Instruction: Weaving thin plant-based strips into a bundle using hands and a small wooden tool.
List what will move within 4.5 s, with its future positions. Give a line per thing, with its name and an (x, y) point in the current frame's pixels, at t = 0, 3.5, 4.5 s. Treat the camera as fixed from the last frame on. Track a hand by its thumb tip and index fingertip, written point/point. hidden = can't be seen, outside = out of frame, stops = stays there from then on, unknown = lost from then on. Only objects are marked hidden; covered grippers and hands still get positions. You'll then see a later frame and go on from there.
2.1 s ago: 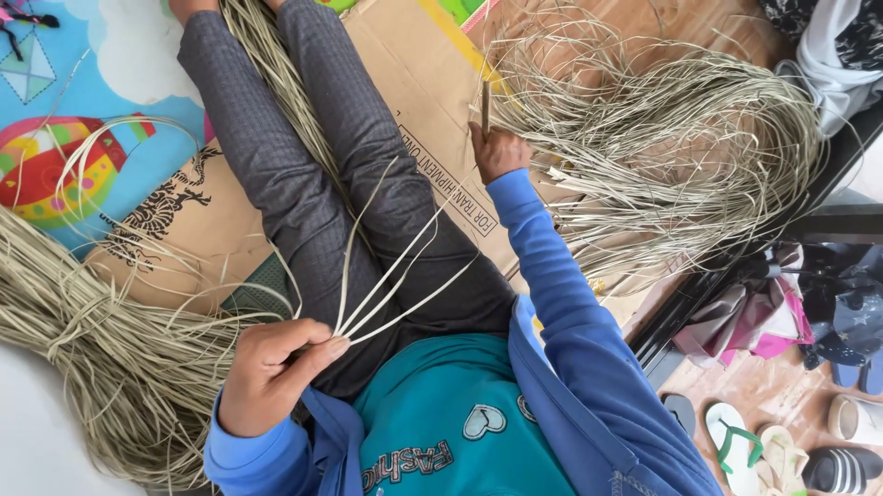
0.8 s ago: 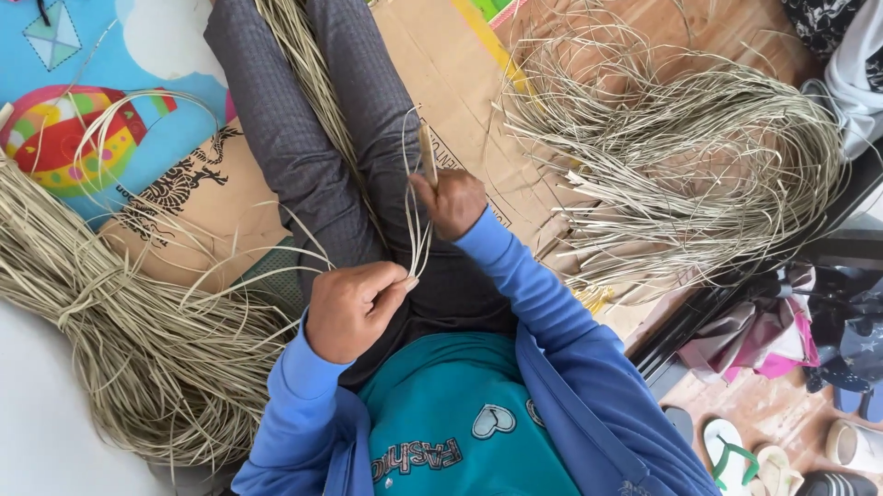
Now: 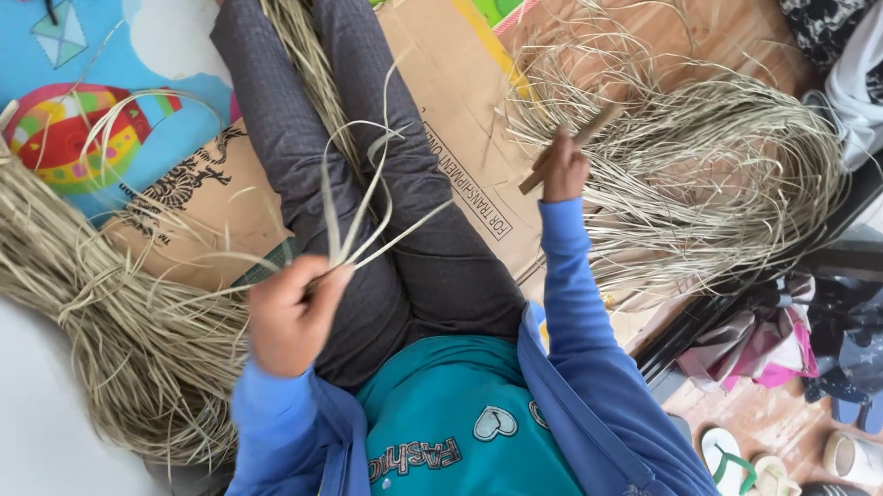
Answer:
small flat wooden tool: (567, 147) (373, 172) (388, 198)
small bunch of thin plant strips: (339, 262) (373, 182) (309, 203)
left hand: (348, 270)/(339, 281) (354, 198)/(349, 208) (305, 205)/(300, 211)
right hand: (555, 128)/(534, 170) (384, 199)/(371, 218) (402, 201)/(407, 228)

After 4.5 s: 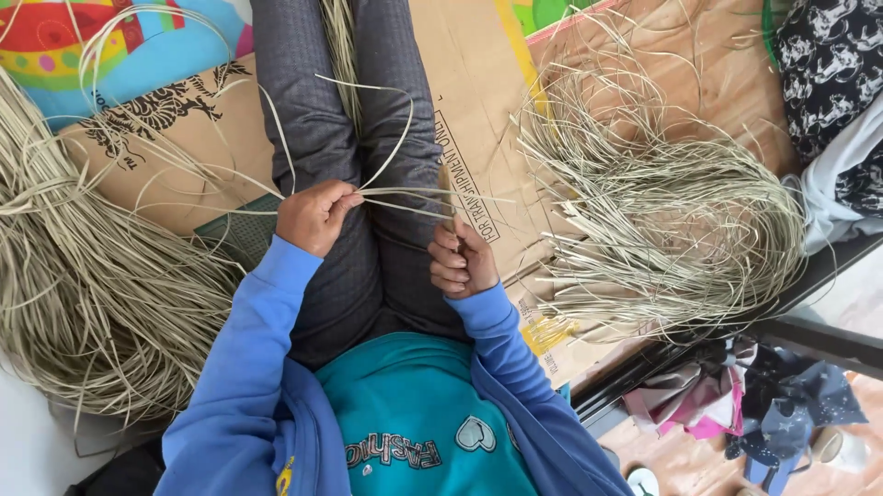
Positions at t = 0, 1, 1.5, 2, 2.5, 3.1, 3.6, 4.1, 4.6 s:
small flat wooden tool: (450, 209) (521, 208) (435, 193) (530, 163) (597, 174) (441, 211) (524, 158) (493, 202) (416, 227)
small bunch of thin plant strips: (364, 194) (372, 208) (411, 237) (351, 257) (259, 241) (403, 240) (349, 275) (374, 230) (407, 237)
left hand: (360, 196)/(351, 200) (370, 213)/(368, 222) (406, 243)/(404, 243) (347, 257)/(344, 278) (290, 245)/(287, 247) (400, 247)/(397, 252) (347, 278)/(331, 303) (369, 236)/(364, 246) (394, 238)/(390, 256)
right hand: (463, 215)/(461, 243) (523, 207)/(478, 226) (405, 197)/(421, 219) (510, 152)/(523, 180) (585, 158)/(565, 186) (417, 209)/(413, 233) (501, 150)/(518, 178) (493, 203)/(477, 206) (420, 237)/(427, 246)

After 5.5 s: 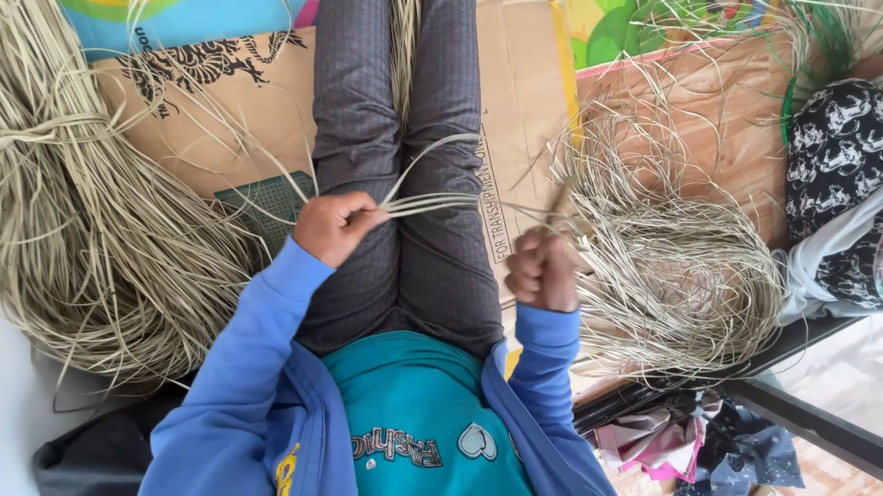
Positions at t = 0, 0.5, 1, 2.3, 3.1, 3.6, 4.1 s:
small flat wooden tool: (553, 218) (441, 249) (454, 238) (468, 240) (449, 229) (461, 237) (528, 239)
small bunch of thin plant strips: (386, 209) (409, 221) (421, 231) (389, 210) (423, 227) (420, 229) (375, 200)
left hand: (386, 217)/(373, 226) (412, 222)/(401, 237) (419, 233)/(409, 242) (384, 214)/(377, 209) (416, 230)/(417, 229) (415, 233)/(409, 229) (374, 198)/(369, 201)
right hand: (545, 238)/(523, 250) (443, 265)/(443, 275) (451, 249)/(447, 263) (478, 251)/(463, 263) (448, 241)/(439, 257) (475, 237)/(467, 278) (525, 245)/(507, 271)

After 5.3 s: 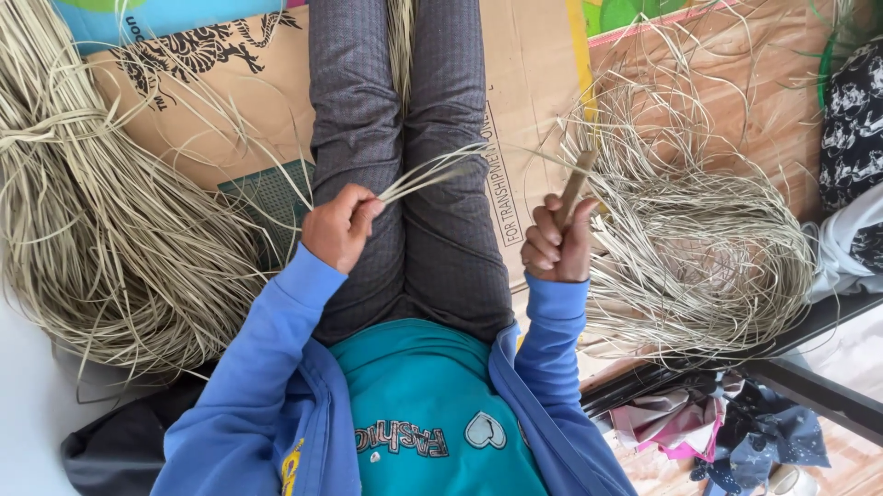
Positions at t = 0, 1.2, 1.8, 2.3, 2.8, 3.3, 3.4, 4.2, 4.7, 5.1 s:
small flat wooden tool: (568, 203) (451, 218) (446, 219) (437, 226) (447, 215) (490, 222) (524, 234) (515, 192) (577, 191) (511, 219)
small bunch of thin plant strips: (385, 197) (426, 208) (417, 196) (410, 174) (423, 200) (445, 190) (445, 203) (460, 241) (428, 252) (456, 248)
left hand: (384, 208)/(373, 210) (427, 217)/(427, 211) (422, 201)/(421, 197) (415, 160)/(416, 169) (433, 208)/(431, 206) (445, 199)/(443, 200) (444, 204)/(442, 206) (458, 249)/(445, 253) (430, 260)/(412, 271) (449, 253)/(432, 261)
right hand: (575, 200)/(546, 211) (421, 229)/(423, 234) (414, 230)/(414, 238) (408, 238)/(407, 244) (416, 226)/(416, 233) (462, 224)/(447, 219) (512, 227)/(470, 215) (490, 184)/(488, 224) (566, 171)/(560, 203) (496, 211)/(478, 229)

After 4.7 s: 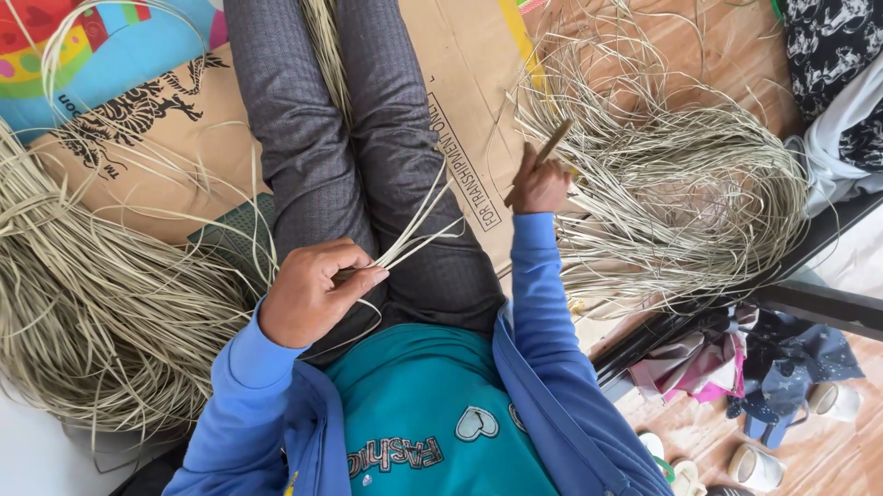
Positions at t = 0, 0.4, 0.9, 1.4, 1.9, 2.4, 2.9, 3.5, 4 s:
small flat wooden tool: (539, 160) (462, 210) (520, 149) (462, 216) (476, 157) (553, 160) (442, 190) (546, 164) (443, 217)
small bunch of thin plant strips: (381, 265) (414, 252) (391, 280) (414, 260) (413, 294) (392, 284) (423, 272) (349, 304) (422, 256)
left hand: (383, 273)/(369, 287) (409, 259)/(394, 270) (393, 281)/(375, 305) (411, 257)/(396, 277) (413, 291)/(380, 316) (395, 282)/(362, 309) (422, 273)/(395, 299) (344, 314)/(321, 328) (427, 261)/(409, 282)
right hand: (522, 142)/(526, 176) (442, 207)/(434, 227) (495, 135)/(512, 164) (446, 207)/(442, 232) (454, 160)/(475, 185) (532, 145)/(507, 187) (417, 194)/(438, 225) (535, 150)/(518, 183) (417, 219)/(423, 242)

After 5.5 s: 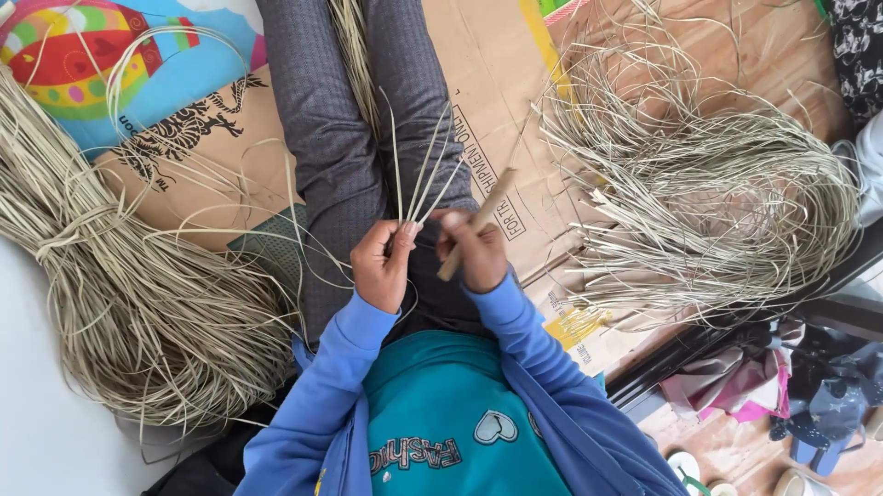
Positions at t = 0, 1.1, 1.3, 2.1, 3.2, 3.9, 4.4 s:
small flat wooden tool: (477, 223) (450, 230) (445, 238) (448, 272) (506, 295) (447, 235) (446, 233)
small bunch of thin plant strips: (411, 220) (395, 208) (387, 201) (354, 175) (304, 138) (432, 240) (414, 246)
left hand: (412, 220)/(417, 235) (410, 217)/(413, 215) (403, 212)/(403, 208) (370, 178)/(371, 174) (320, 135)/(305, 140) (425, 246)/(434, 248) (401, 243)/(398, 248)
right hand: (453, 215)/(448, 225) (425, 233)/(422, 247) (419, 245)/(422, 261) (419, 282)/(428, 302) (476, 310)/(482, 330) (450, 253)/(435, 257) (464, 232)/(458, 272)

